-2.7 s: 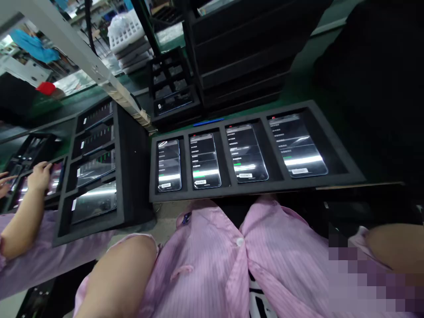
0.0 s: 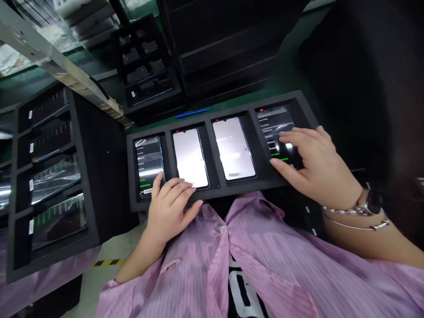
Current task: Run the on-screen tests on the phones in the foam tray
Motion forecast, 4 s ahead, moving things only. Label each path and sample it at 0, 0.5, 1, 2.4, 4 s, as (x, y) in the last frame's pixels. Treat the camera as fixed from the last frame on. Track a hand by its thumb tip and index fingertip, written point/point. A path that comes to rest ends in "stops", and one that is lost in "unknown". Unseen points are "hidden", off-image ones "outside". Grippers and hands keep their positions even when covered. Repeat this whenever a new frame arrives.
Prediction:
left hand: (196, 201)/(196, 192) (157, 185)/(139, 169) (184, 194)/(170, 171) (162, 192)/(154, 179) (161, 195)/(146, 176)

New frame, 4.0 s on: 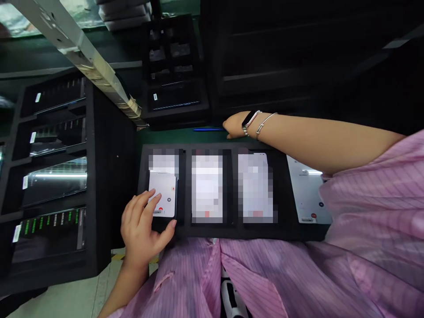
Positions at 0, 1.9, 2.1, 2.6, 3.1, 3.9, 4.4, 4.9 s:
blue pen: (212, 129) outside outside (421, 237) (385, 256) (359, 266) (256, 233) (212, 227)
blue pen cap: (198, 129) (276, 282) (270, 285) (242, 233) (200, 228) (159, 198) (176, 195) (173, 186)
left hand: (171, 215)/(161, 194) outside/(290, 303) outside/(283, 304) (290, 275)/(270, 256) (241, 279)/(229, 260) (169, 222)/(166, 220) (170, 228)/(170, 223) (153, 230)/(159, 220)
right hand: (217, 123)/(226, 124) (394, 296)/(414, 300) (373, 222)/(418, 236) (347, 210)/(378, 225) (322, 228)/(348, 241) (291, 224)/(315, 244) (226, 221)/(239, 232) (178, 230)/(191, 238)

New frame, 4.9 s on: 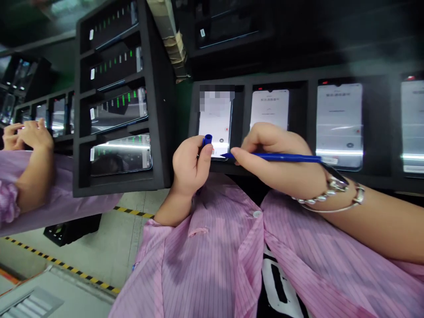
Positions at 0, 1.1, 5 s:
blue pen: (272, 157) (318, 156) hidden
blue pen cap: (207, 140) (227, 154) hidden
smartphone: (269, 113) (269, 113) (306, 61)
smartphone: (339, 126) (339, 126) (404, 96)
left hand: (210, 147)/(211, 146) (228, 159)/(228, 154) (312, 28)/outside
right hand: (237, 151)/(254, 158) (264, 145)/(288, 154) outside

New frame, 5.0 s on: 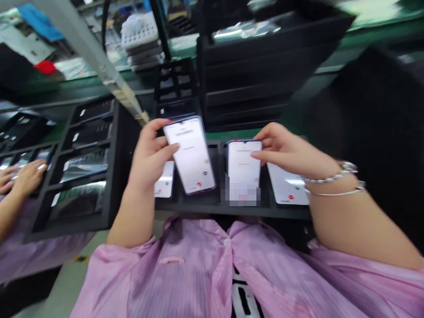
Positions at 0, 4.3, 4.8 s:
smartphone: (190, 155) (202, 177) (202, 177)
left hand: (179, 148)/(168, 125) (159, 163)/(151, 142) (170, 200)/(170, 190)

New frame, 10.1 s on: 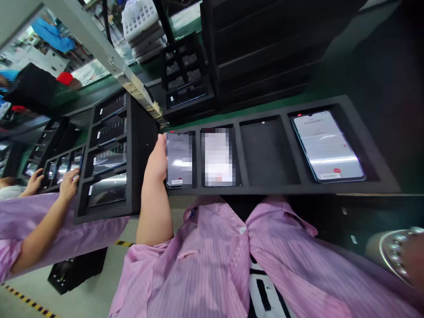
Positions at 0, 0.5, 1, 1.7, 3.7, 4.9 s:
smartphone: (179, 160) (187, 153) stops
left hand: (159, 131)/(171, 133) (197, 179)/(189, 160) (196, 192)/(192, 178) (219, 188)/(215, 166) (180, 183)/(161, 165) (224, 176)/(212, 147)

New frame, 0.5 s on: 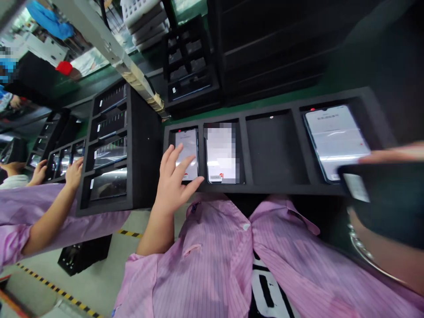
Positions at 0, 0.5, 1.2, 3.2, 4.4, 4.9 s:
left hand: (199, 175)/(192, 155) (199, 188)/(195, 175) (222, 185)/(219, 163) (182, 179)/(162, 160) (228, 173)/(216, 142) (226, 160)/(215, 137)

